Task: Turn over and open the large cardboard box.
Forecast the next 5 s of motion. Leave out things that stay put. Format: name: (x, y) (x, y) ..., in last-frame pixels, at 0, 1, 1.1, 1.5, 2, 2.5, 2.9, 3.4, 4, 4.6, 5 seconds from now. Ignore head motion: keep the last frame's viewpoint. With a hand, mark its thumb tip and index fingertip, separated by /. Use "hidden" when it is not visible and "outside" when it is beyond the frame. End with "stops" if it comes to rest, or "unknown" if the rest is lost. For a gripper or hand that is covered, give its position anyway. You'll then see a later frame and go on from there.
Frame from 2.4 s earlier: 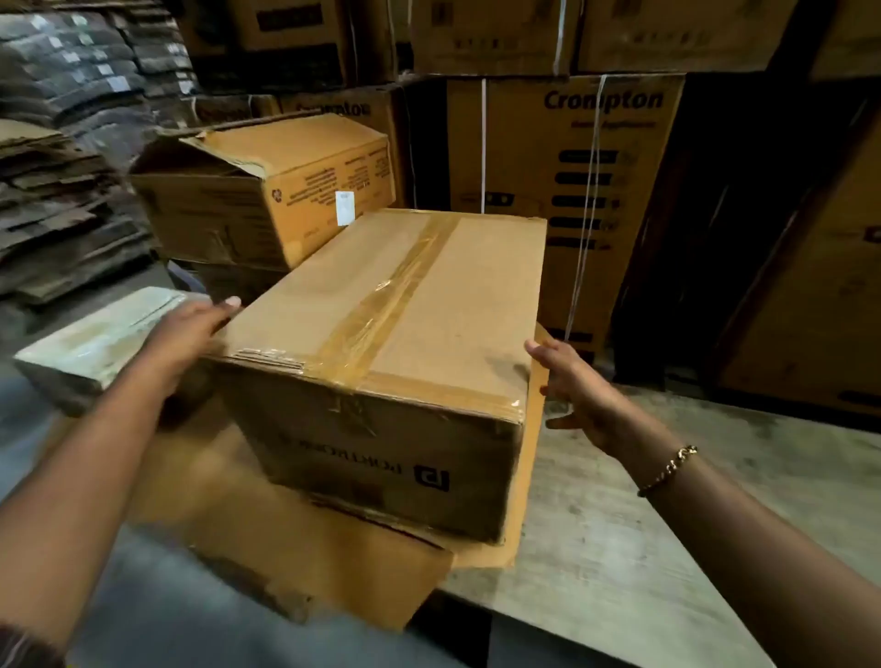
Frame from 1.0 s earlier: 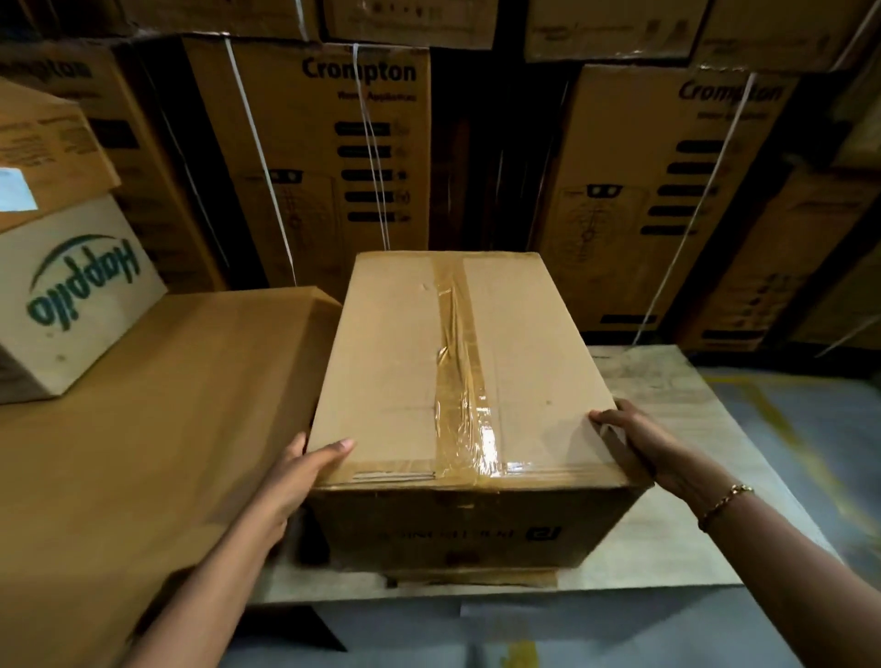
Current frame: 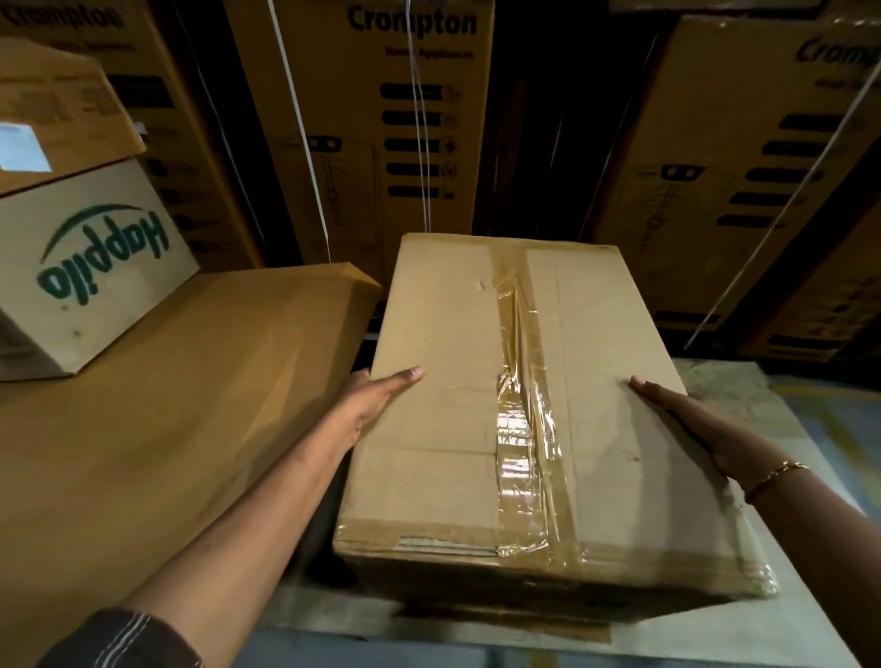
large brown cardboard box: (530, 427) (580, 365) (580, 368) (617, 352) (595, 486) (588, 538) (574, 520) (758, 482) outside outside outside
left hand: (422, 370)/(398, 378) (325, 156)/(374, 236) (400, 159)/(394, 234) (431, 262)/(416, 283) (352, 572)/(383, 496) (397, 484)/(394, 473) (479, 566)/(430, 509) (636, 491)/(580, 452) outside/(790, 495) outside outside
right hand: (629, 382)/(638, 408) (877, 189)/(771, 266) (827, 207)/(787, 273) outside/(825, 305) outside/(801, 495) (854, 557)/(773, 504) (735, 546)/(724, 521) outside outside outside outside

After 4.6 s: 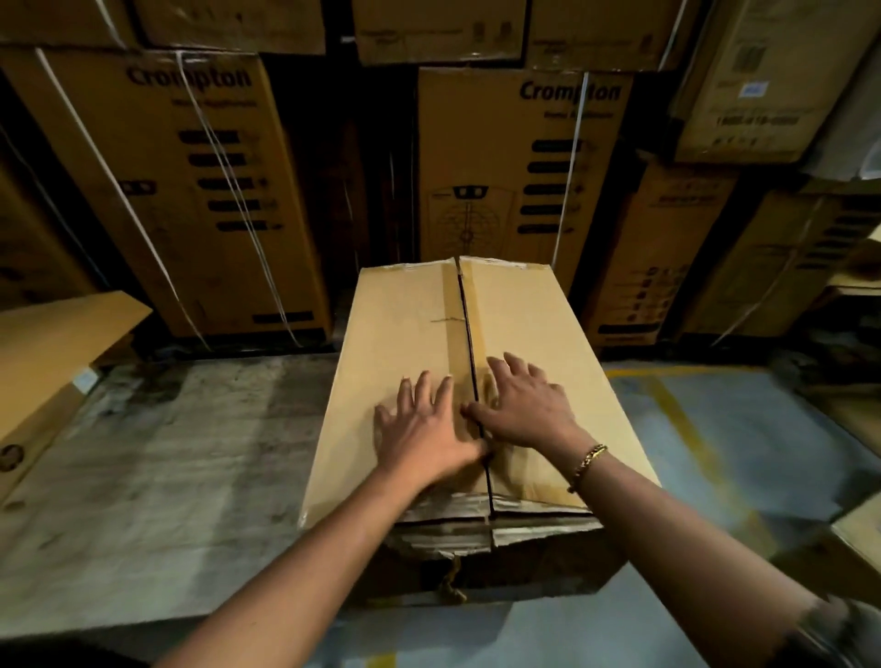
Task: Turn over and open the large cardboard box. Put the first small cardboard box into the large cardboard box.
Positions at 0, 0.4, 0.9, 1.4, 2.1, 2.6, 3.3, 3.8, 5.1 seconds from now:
large brown cardboard box: (475, 434) (464, 431) (457, 435) (478, 428) (472, 421) (460, 403) (456, 380) (473, 392) (485, 472)
left hand: (490, 440)/(446, 372) (375, 340)/(374, 289) (307, 428)/(272, 412) (340, 428)/(313, 427) (337, 432)/(303, 414) (364, 337)/(343, 305) (361, 313)/(350, 273) (413, 362)/(401, 379) (376, 592)/(341, 548)
right hand: (463, 400)/(489, 355) (451, 402)/(476, 357) (532, 352)/(530, 309) (640, 403)/(667, 398) (578, 403)/(593, 373) (495, 313)/(518, 279) (515, 304)/(523, 279) (542, 357)/(548, 369) (594, 566)/(623, 543)

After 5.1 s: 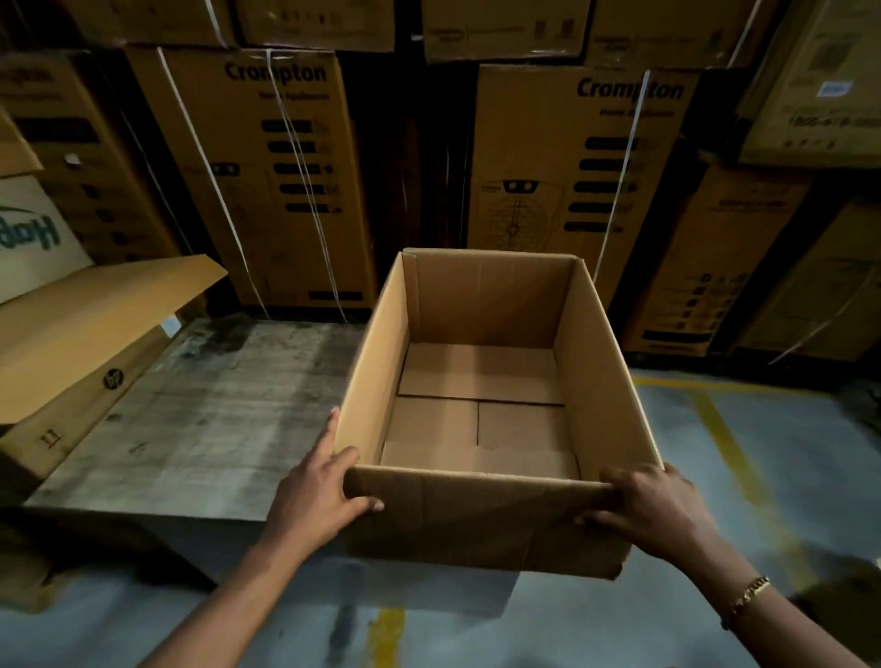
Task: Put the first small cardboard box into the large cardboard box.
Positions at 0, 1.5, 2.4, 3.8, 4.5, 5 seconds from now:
small orange-brown cardboard box: (14, 145) (14, 145) (14, 145) (62, 241) (28, 246) (67, 255)
left hand: (385, 503)/(361, 466) outside outside outside outside outside
right hand: (576, 511)/(608, 498) outside outside outside outside outside

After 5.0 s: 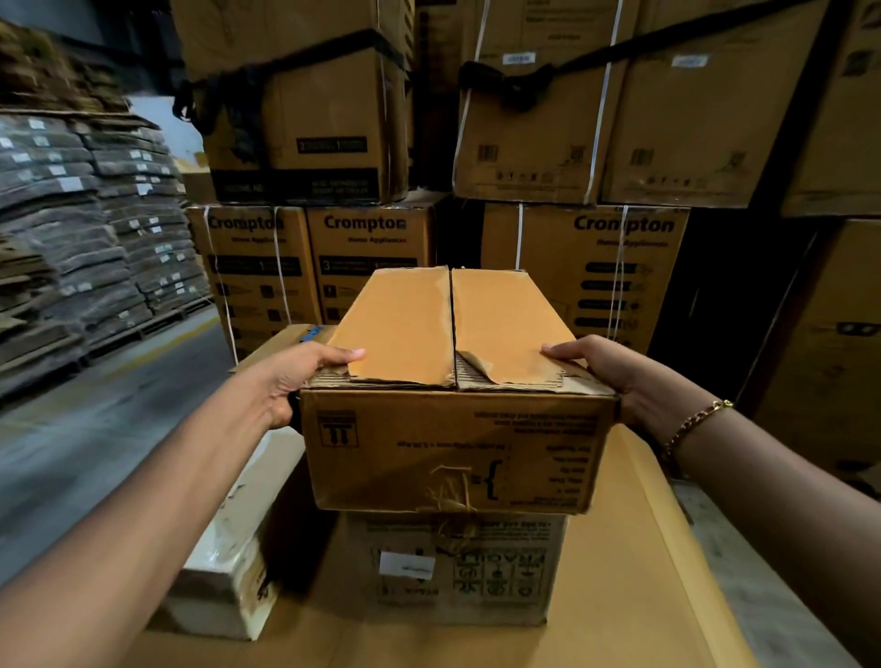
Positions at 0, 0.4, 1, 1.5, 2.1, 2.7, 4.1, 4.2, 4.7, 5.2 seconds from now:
small orange-brown cardboard box: (454, 393) (493, 328) (774, 320) outside outside outside outside outside outside outside
left hand: (369, 361)/(363, 373) (407, 318)/(398, 319) (778, 379)/(696, 340) outside outside outside outside outside outside outside
right hand: (536, 353)/(541, 378) (589, 332)/(599, 325) outside outside outside outside outside outside outside outside

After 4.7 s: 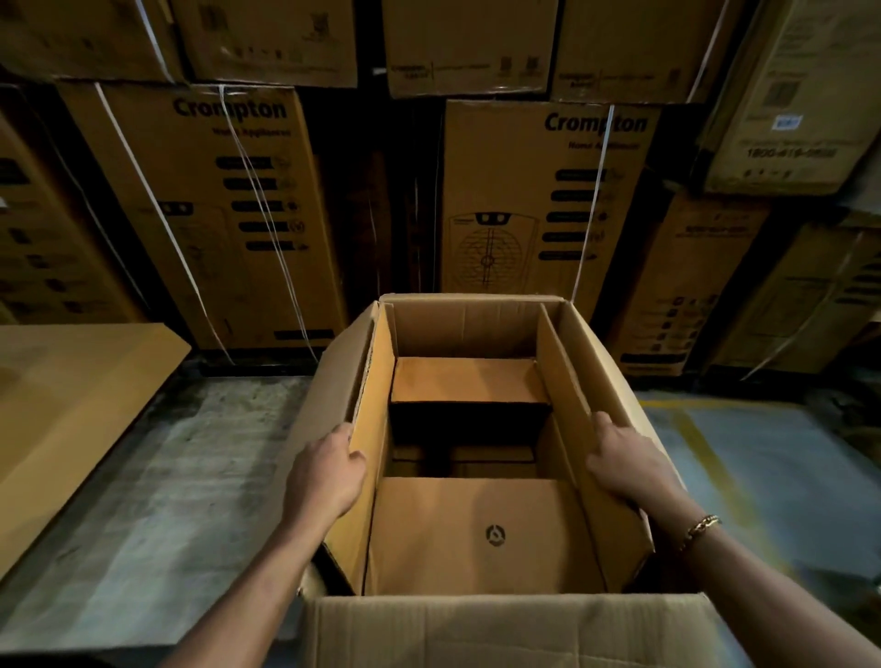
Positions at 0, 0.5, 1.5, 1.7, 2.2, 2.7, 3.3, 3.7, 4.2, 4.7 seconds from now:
small orange-brown cardboard box: (479, 468) (480, 453) (483, 453) (482, 464) (476, 451) (480, 453) (480, 443) (472, 430) (470, 420) (477, 436)
left hand: (354, 448)/(346, 425) (383, 429)/(380, 413) (388, 491)/(367, 448) (386, 505)/(367, 464) (413, 453)/(380, 413) (399, 391)/(392, 354) (397, 389)/(389, 351) (384, 389)/(376, 352) (389, 389)/(381, 350) (393, 388)/(380, 353)
right hand: (597, 454)/(594, 425) (600, 421)/(602, 386) (570, 553)/(560, 549) (571, 555)/(572, 547) (507, 458)/(510, 436) (490, 398)/(485, 369) (488, 389)/(477, 371) (486, 318)/(487, 310) (487, 311)/(493, 289) (541, 360)/(555, 331)

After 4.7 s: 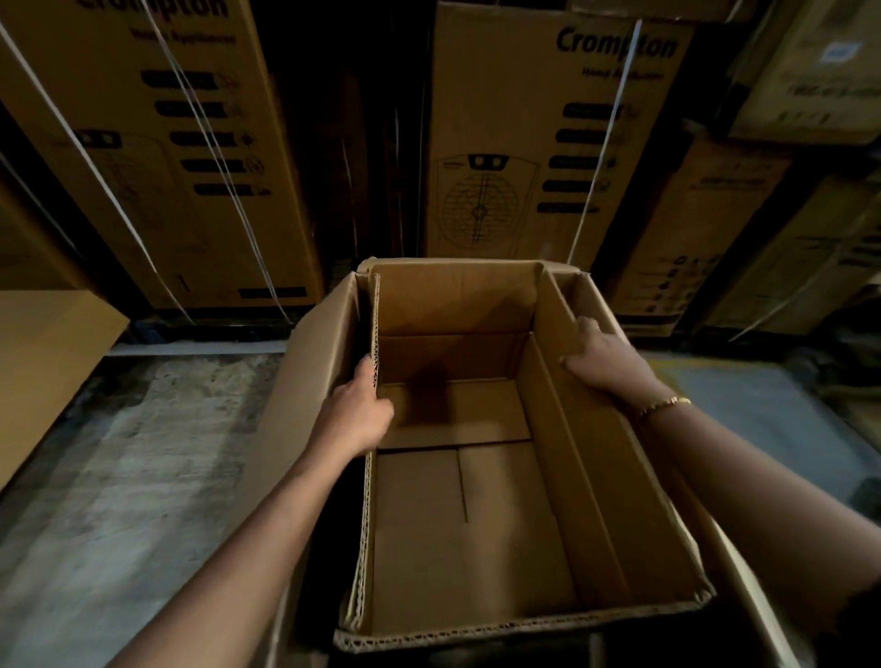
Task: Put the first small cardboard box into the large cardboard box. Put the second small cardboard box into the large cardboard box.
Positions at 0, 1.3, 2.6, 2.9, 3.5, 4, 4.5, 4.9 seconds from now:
small orange-brown cardboard box: (489, 461) (507, 492) hidden hidden hidden hidden hidden hidden
left hand: (380, 397)/(362, 349) (362, 459)/(331, 418) unknown
right hand: (563, 357)/(579, 318) (632, 437)/(656, 389) outside outside outside outside outside outside

